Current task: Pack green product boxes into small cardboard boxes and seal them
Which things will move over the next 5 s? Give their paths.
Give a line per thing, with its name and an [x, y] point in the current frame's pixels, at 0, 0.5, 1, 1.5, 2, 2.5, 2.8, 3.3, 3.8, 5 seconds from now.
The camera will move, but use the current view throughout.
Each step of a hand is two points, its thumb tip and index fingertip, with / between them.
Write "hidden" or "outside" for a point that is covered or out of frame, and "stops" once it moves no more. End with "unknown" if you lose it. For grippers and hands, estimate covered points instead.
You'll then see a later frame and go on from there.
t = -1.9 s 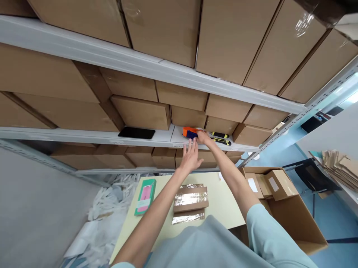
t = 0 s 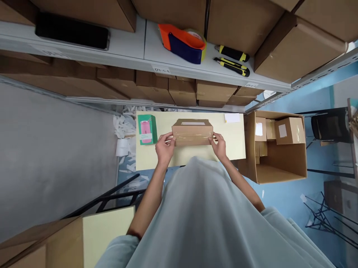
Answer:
small cardboard box: [192, 132] [195, 135] [195, 132] [200, 138] [202, 140] [196, 152] [146, 201] outside outside outside
left hand: [174, 138]/[173, 133] [176, 150]/[179, 147] [173, 135]/[174, 130] [188, 147]/[181, 137] [189, 150]/[187, 145] [175, 164]/[174, 165] [121, 235]/[120, 232] outside outside outside
right hand: [210, 138]/[211, 133] [209, 144]/[211, 142] [214, 136]/[214, 132] [211, 145]/[209, 142] [214, 150]/[212, 143] [213, 156]/[214, 146] [172, 192]/[173, 175] [98, 267]/[71, 267] outside outside

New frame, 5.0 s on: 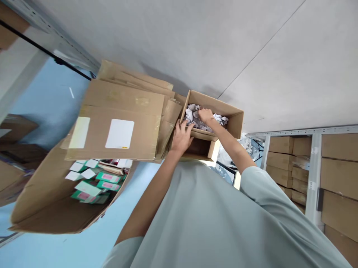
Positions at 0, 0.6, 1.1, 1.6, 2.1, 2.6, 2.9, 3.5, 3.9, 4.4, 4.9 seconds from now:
small cardboard box: [199, 147] [199, 147] [199, 147] [199, 147] [199, 147] [199, 147] [199, 147] [198, 146] [204, 157] [227, 215] [243, 253]
crumpled paper wad: hidden [201, 143] [208, 150] [193, 147] [193, 147] [193, 147] [193, 147] [193, 147] [198, 157] [222, 207] [237, 241]
crumpled paper wad: hidden hidden hidden hidden hidden [197, 149] [205, 150] [209, 151] [214, 163] [229, 228] [240, 264]
left hand: [192, 137]/[194, 124] [191, 139]/[194, 124] [189, 138]/[193, 123] [188, 137]/[192, 122] [188, 138]/[193, 122] [186, 139]/[193, 123] [186, 140]/[193, 123] [181, 152]/[175, 147] [185, 159]/[182, 159] [218, 200]/[217, 198] [242, 237]/[241, 236]
right hand: [199, 115]/[199, 116] [206, 146]/[206, 149] [217, 154]/[215, 154] [223, 121]/[222, 119] [226, 121]/[225, 118] [203, 154]/[199, 149] [211, 154]/[209, 152] [213, 157]/[214, 159] [220, 170]/[217, 172] [226, 243]/[221, 245] outside

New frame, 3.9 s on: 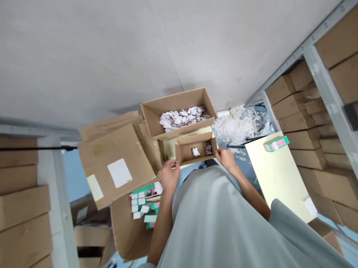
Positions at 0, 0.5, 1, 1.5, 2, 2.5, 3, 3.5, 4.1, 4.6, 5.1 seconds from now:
small cardboard box: [196, 149] [247, 184] [282, 207] [309, 193] [292, 180] [292, 177] [302, 180] [296, 182] [312, 186] stops
green product box with pink picture: [277, 144] [277, 144] [277, 144] [277, 144] [277, 144] [277, 144] [295, 146] [301, 178] [294, 166] [295, 173] [286, 179]
crumpled paper wad: [195, 152] [242, 180] [274, 200] [302, 186] [285, 172] [285, 172] [285, 172] hidden hidden hidden hidden
crumpled paper wad: [209, 149] [255, 194] [285, 218] [317, 204] [291, 182] [289, 179] [289, 179] [282, 176] [274, 172] [283, 182] hidden
left hand: [177, 161]/[177, 162] [229, 177]/[228, 176] [273, 196]/[271, 195] [294, 182]/[291, 180] [282, 169]/[281, 169] [282, 153]/[278, 142] [293, 155]/[287, 150] [295, 182]/[294, 170] [285, 170]/[288, 159] [284, 170]/[291, 164] [278, 170]/[284, 171]
right hand: [217, 151]/[217, 155] [259, 207]/[255, 211] [285, 231]/[280, 232] [323, 219]/[315, 221] [296, 198]/[294, 200] [301, 198]/[298, 199] [305, 197]/[302, 194] [290, 189]/[288, 184] [277, 176]/[275, 174] [285, 186]/[281, 182] [294, 194]/[291, 191]

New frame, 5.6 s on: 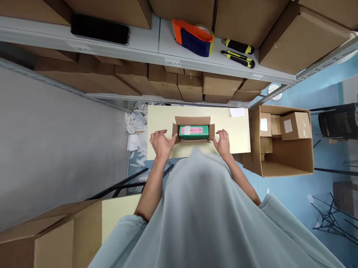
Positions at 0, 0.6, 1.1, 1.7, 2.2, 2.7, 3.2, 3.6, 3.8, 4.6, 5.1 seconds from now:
small cardboard box: [194, 130] [173, 153] [102, 244] outside outside stops
green product box with pink picture: [194, 132] [176, 152] [121, 223] [86, 267] stops
crumpled paper wad: hidden hidden hidden hidden hidden hidden outside [88, 247] [82, 252] stops
left hand: [175, 135]/[169, 130] [157, 171]/[158, 173] [104, 258]/[109, 254] outside outside outside outside outside outside outside outside
right hand: [214, 137]/[214, 135] [197, 146]/[198, 148] [137, 208]/[143, 207] [80, 257]/[93, 248] outside outside outside outside outside unknown

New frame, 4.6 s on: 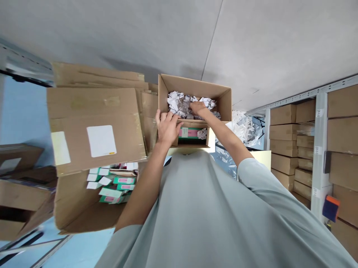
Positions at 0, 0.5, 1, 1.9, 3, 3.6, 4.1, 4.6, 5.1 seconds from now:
small cardboard box: [193, 136] [193, 136] [187, 137] [222, 158] [264, 199] [266, 202] [263, 198] [268, 198] [279, 202]
green product box with pink picture: [192, 134] [192, 134] [192, 134] [219, 158] [259, 197] hidden hidden hidden hidden
crumpled paper wad: [202, 134] [202, 134] [202, 134] [227, 159] [261, 200] hidden hidden hidden hidden
crumpled paper wad: hidden [200, 132] [181, 132] [216, 151] [262, 193] hidden hidden hidden hidden
left hand: [182, 123]/[181, 120] [183, 132]/[177, 114] [168, 140]/[165, 129] [205, 158]/[204, 159] [256, 195]/[259, 188] [260, 190]/[265, 189] [259, 187]/[258, 187] [263, 184]/[262, 186] [315, 202]/[315, 203]

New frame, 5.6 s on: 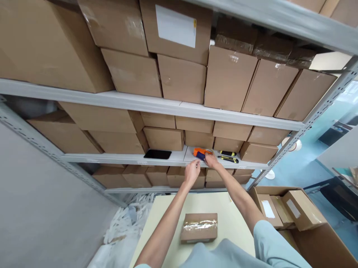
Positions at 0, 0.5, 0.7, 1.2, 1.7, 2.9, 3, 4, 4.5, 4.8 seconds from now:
orange and blue tape dispenser: [200, 154] [206, 194] [203, 202] [197, 224] [198, 233] [196, 237] [196, 237] [208, 218] [209, 220] [210, 222]
left hand: [199, 164]/[202, 161] [204, 209]/[202, 208] [201, 218]/[200, 217] [179, 227]/[181, 216] [180, 241]/[187, 239] [183, 228]/[186, 230] [183, 228]/[185, 231] [180, 227]/[182, 227] [188, 230]/[184, 228] [199, 234]/[197, 221]
right hand: [205, 160]/[204, 156] [206, 205]/[205, 200] [202, 214]/[201, 209] [197, 241]/[199, 236] [204, 248]/[203, 241] [199, 252]/[208, 247] [199, 250]/[208, 247] [209, 223]/[218, 223] [209, 226]/[218, 225] [209, 229]/[218, 226]

